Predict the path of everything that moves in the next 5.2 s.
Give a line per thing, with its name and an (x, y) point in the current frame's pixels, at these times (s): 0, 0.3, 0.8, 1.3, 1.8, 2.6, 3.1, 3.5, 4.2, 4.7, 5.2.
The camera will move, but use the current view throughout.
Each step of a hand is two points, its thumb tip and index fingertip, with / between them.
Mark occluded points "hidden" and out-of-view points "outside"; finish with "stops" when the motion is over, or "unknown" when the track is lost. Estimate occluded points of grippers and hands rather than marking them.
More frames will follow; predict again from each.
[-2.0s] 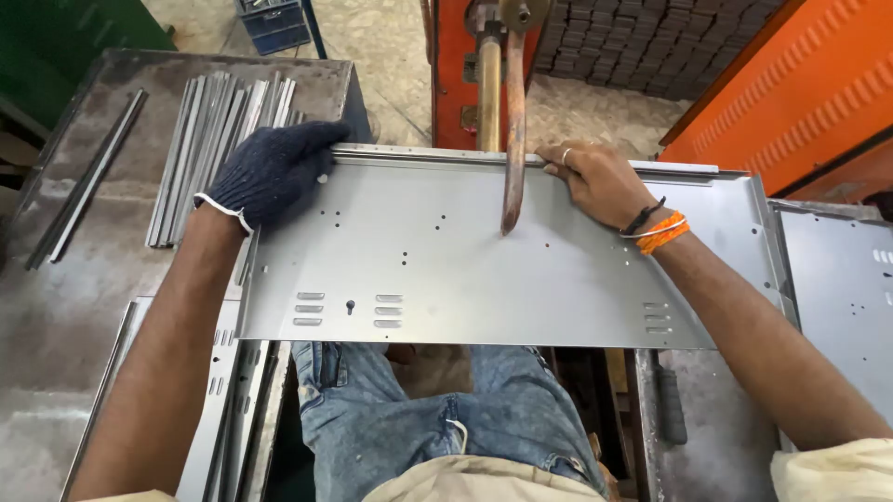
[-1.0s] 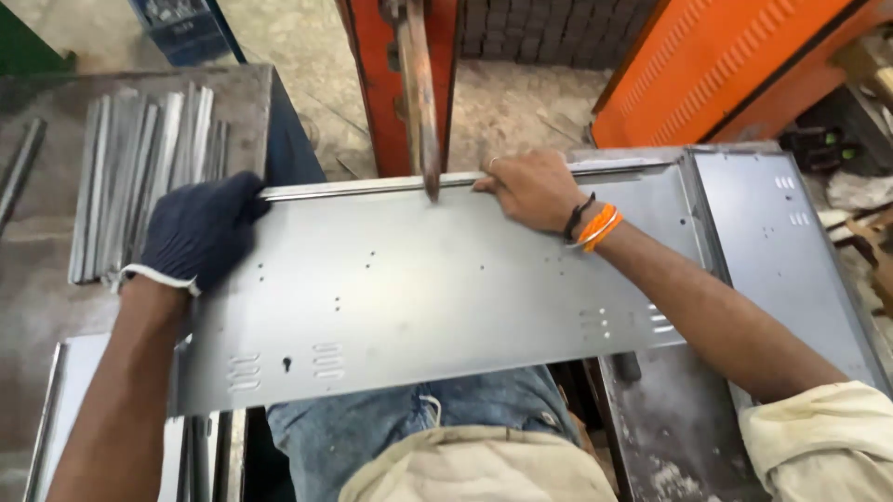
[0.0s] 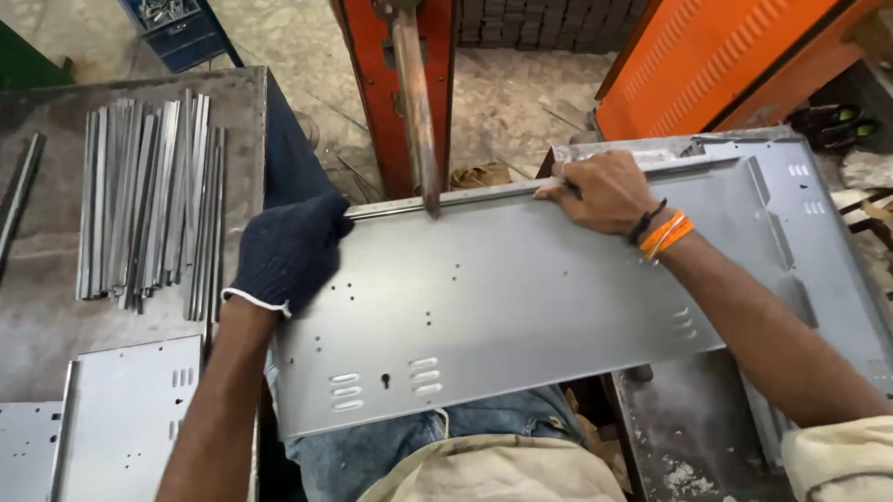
grey vented sheet metal panel: (527, 286) (549, 280) (619, 254) (600, 284) (384, 330) (341, 348) (244, 369) (232, 379) (352, 421) (267, 452) (228, 466)
long metal guide bar: (537, 185) (531, 195) (589, 171) (585, 182) (380, 210) (333, 235) (243, 239) (242, 270) (331, 318) (342, 325) (502, 302)
thin metal strip: (527, 195) (528, 204) (582, 180) (578, 191) (379, 218) (333, 243) (243, 247) (242, 279) hidden hidden hidden
left hand: (343, 225)/(337, 221) (342, 237)/(342, 220) (388, 173)/(378, 130) (385, 187)/(394, 164) (192, 258)/(167, 253) (399, 229)/(390, 223) (323, 230)/(304, 229) (304, 264)/(291, 260) (387, 306)/(378, 304) (391, 332)/(378, 311) (304, 331)/(304, 320)
right hand: (540, 194)/(577, 193) (536, 204)/(565, 200) (595, 179)/(626, 173) (584, 191)/(616, 194) (506, 195)/(519, 192) (473, 209)/(480, 206) (460, 194)/(462, 185) (494, 212)/(484, 207) (480, 293)/(470, 256) (429, 305)/(429, 278) (561, 309)/(573, 302)

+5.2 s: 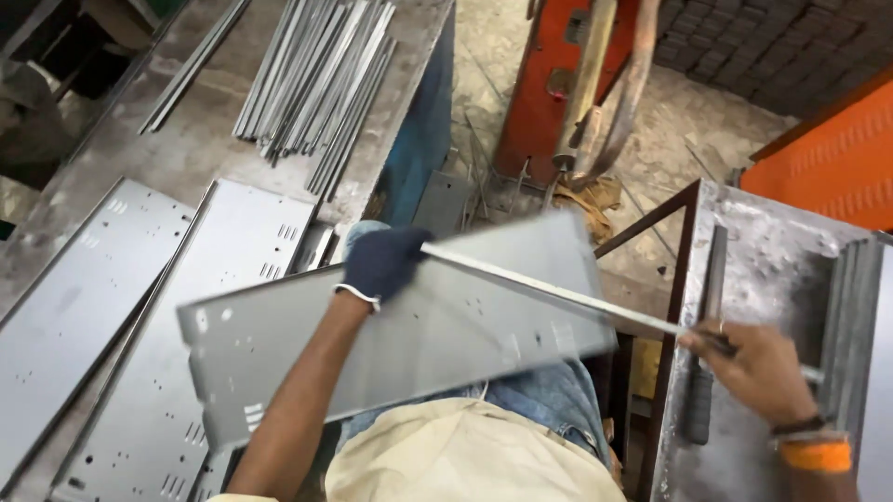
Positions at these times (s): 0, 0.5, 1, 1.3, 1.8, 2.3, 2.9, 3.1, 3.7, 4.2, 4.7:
grey vented sheet metal panel: (398, 332) (208, 335) (304, 273) stops
long metal guide bar: (614, 310) (504, 296) (540, 318) (720, 352) (826, 435) outside outside outside outside outside outside
left hand: (425, 251)/(427, 242) (130, 284)/(128, 280) (522, 280)/(535, 289) (677, 389)/(683, 369) (675, 371)/(676, 368) (676, 376)/(675, 374) (707, 382)/(700, 385) (750, 394)/(743, 397) (773, 400)/(761, 405) (824, 450)/(808, 459) (830, 445)/(818, 452)
right hand: (678, 343)/(691, 343) (575, 337)/(580, 331) (580, 366)/(582, 376) (705, 389)/(721, 410) (831, 431)/(845, 430) (865, 430)/outside outside outside outside outside outside

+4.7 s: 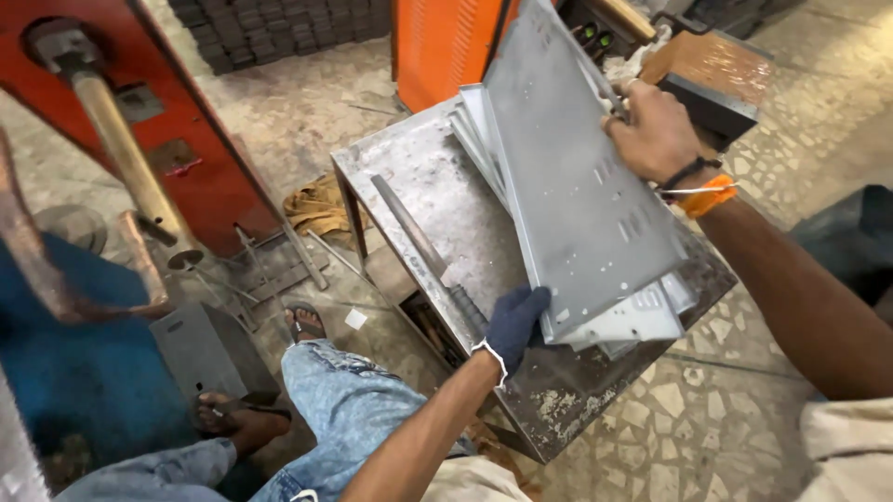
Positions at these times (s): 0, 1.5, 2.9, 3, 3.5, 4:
long metal guide bar: (628, 119) (650, 231) (419, 261) (393, 276) (423, 208) (262, 232)
grey vented sheet metal panel: (579, 181) (582, 178) (254, 281) (230, 297) (212, 323) (214, 319)
stained vented sheet metal panel: (621, 300) (565, 228) (565, 228) (565, 228) (565, 228) hidden
left hand: (542, 290)/(551, 292) (499, 260)/(495, 255) (215, 403)/(186, 365) (193, 431)/(158, 401) (30, 479)/outside outside
right hand: (605, 121)/(614, 91) (625, 207)/(624, 224) (389, 299)/(395, 306) (367, 313)/(377, 316) (436, 214)/(435, 205) (252, 245)/(242, 237)

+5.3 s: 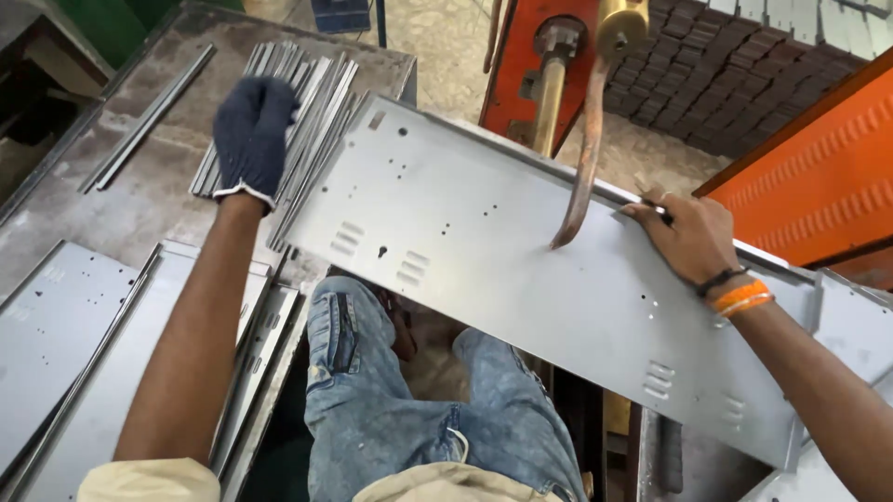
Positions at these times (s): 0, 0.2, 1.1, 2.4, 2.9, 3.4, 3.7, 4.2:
long metal guide bar: (614, 195) (617, 198) (623, 209) (625, 204) (616, 192) (596, 179) (589, 179) (604, 177)
grey vented sheet metal panel: (537, 272) (547, 267) (553, 265) (554, 260) (561, 264) (556, 273) (554, 276) (577, 271)
thin metal strip: hidden hidden hidden (320, 174) (267, 190) (337, 224) (563, 222) (594, 187)
left hand: (281, 82)/(291, 95) (298, 194)/(294, 193) (319, 240)/(301, 231) (312, 238)/(301, 245) (205, 281)/(211, 270) (152, 229)/(168, 222) (386, 199)/(375, 189) (429, 164)/(420, 160)
right hand: (628, 213)/(642, 209) (628, 214)/(654, 229) (644, 231)/(658, 238) (640, 222)/(654, 223) (640, 203)/(650, 204) (625, 181)/(646, 190) (616, 184)/(637, 189) (632, 192)/(635, 182)

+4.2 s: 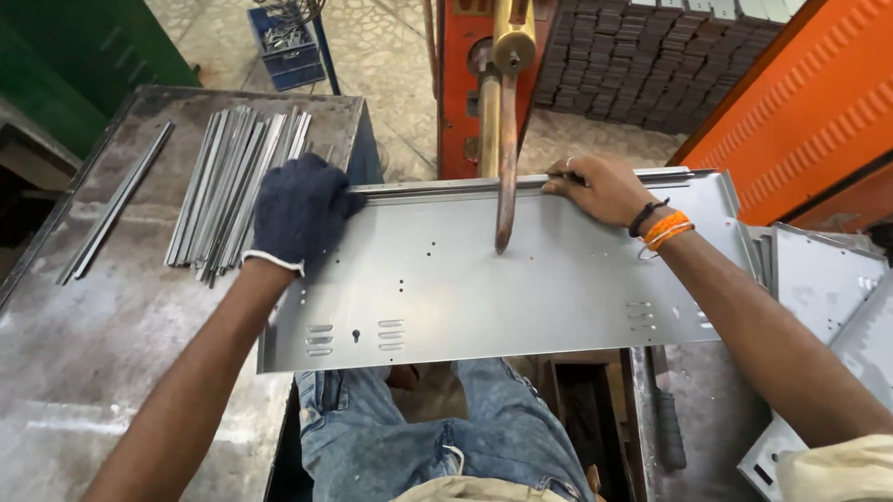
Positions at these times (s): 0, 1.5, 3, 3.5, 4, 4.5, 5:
long metal guide bar: (516, 180) (520, 183) (544, 228) (540, 218) (614, 230) (615, 239) (684, 239)
grey vented sheet metal panel: (509, 272) (508, 267) (512, 325) (514, 316) (589, 326) (590, 332) (658, 331)
thin metal strip: (509, 191) (515, 192) (537, 235) (539, 225) (606, 238) (608, 247) (672, 248)
left hand: (349, 196)/(340, 194) (341, 187)/(350, 165) (338, 246)/(348, 230) (344, 235)/(352, 223) (428, 231)/(433, 220) (435, 234)/(442, 225) (498, 216)/(496, 206)
right hand: (547, 190)/(552, 179) (544, 191)/(549, 184) (593, 233)/(612, 237) (584, 228)/(613, 229) (617, 239)/(645, 237) (617, 248)/(646, 248) (681, 251)/(703, 252)

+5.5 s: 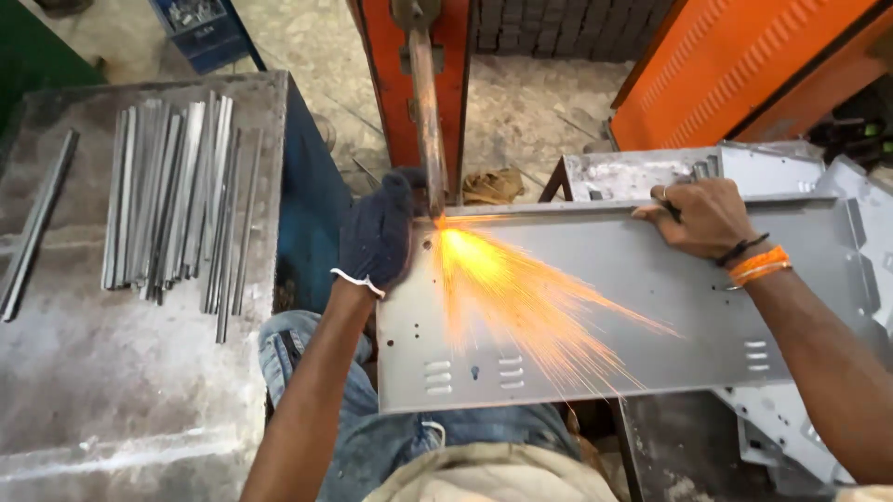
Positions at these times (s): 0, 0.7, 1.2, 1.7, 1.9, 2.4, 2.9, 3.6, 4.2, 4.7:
long metal guide bar: (628, 206) (397, 207) (338, 234) (339, 235) (335, 229) (240, 260) (241, 261) (354, 329) (515, 304) (400, 358)
grey vented sheet metal panel: (614, 300) (386, 320) (323, 339) (325, 344) (319, 342) (228, 374) (234, 379) (347, 418) (328, 429) outside
thin metal strip: (621, 215) (397, 216) (338, 242) (339, 243) (335, 238) (239, 268) (240, 270) hidden hidden hidden
left hand: (402, 182)/(424, 183) (228, 233)/(202, 212) (396, 231)/(384, 223) (395, 236)/(384, 232) (389, 232)/(378, 227) (299, 262)/(283, 261) (310, 268)/(292, 268) (404, 342)/(392, 320) (368, 333)/(354, 323) (44, 498)/outside
right hand: (639, 213)/(663, 209) (520, 204)/(538, 201) (456, 217)/(466, 210) (458, 224)/(471, 215) (459, 220)/(476, 218) (463, 221)/(467, 218) (484, 217)/(484, 214) (470, 323)/(467, 296) (542, 317)/(560, 305) (451, 381)/(465, 372)

